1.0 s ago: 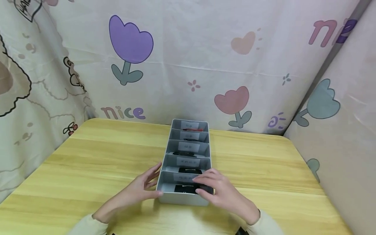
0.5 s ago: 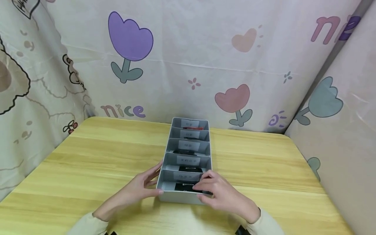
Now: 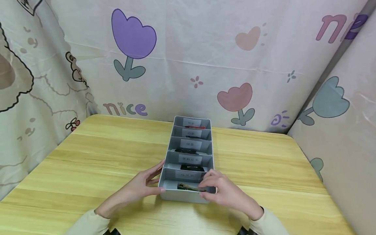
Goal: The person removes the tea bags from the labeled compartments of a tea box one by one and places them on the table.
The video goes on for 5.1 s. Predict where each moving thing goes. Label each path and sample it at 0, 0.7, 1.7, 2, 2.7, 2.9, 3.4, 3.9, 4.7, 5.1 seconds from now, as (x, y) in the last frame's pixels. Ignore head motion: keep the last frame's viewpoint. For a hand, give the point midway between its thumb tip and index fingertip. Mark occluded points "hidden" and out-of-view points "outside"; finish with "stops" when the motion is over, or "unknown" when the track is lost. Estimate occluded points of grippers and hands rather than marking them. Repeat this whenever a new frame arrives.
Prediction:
black tea bag with yellow label: (190, 187) (193, 180) (223, 150) (225, 148) (224, 155) (224, 157) stops
right hand: (195, 195) (198, 176) (227, 140) (230, 140) (224, 148) (224, 150) (222, 153) (222, 154) (224, 154) (226, 155)

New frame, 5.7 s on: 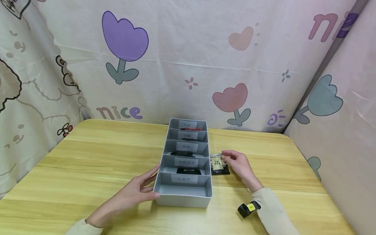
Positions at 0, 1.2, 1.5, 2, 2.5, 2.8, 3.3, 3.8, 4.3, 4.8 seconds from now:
right hand: (220, 155) (190, 172) (188, 176) (188, 179) (189, 180) (189, 179) (189, 176) (191, 170) (193, 164) (194, 158)

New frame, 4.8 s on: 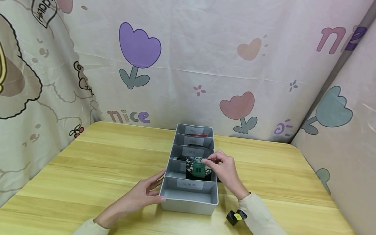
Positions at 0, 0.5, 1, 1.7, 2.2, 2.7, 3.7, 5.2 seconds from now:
black tea bag with teal label: (199, 169) (203, 164) (217, 157) (236, 156) (247, 163) (244, 170) stops
right hand: (200, 163) (207, 157) (223, 148) (240, 147) (247, 154) (243, 161) (242, 162) (243, 158)

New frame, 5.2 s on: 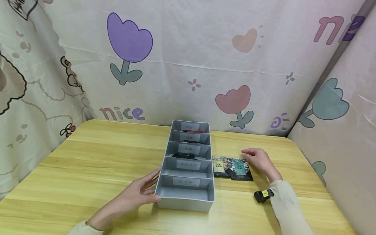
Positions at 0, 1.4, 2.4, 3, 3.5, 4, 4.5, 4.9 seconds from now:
right hand: (240, 154) (201, 156) (190, 163) (191, 162) (190, 161) (191, 159) (193, 154) (197, 147)

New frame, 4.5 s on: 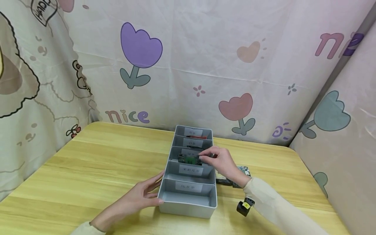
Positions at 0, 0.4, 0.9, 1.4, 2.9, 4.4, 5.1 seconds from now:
black tea bag with green label: (190, 159) (193, 156) (197, 155) (200, 157) (234, 157) (264, 173) (263, 176)
right hand: (196, 158) (200, 151) (205, 145) (209, 146) (243, 148) (269, 165) (268, 168)

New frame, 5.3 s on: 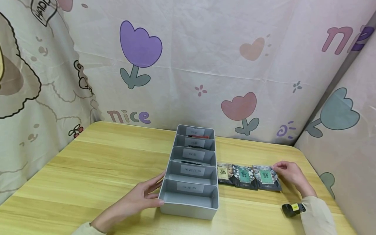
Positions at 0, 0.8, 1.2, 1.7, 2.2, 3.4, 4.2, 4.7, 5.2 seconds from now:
right hand: (272, 169) (271, 170) (271, 170) (269, 167) (266, 163) (213, 154) (197, 166) stops

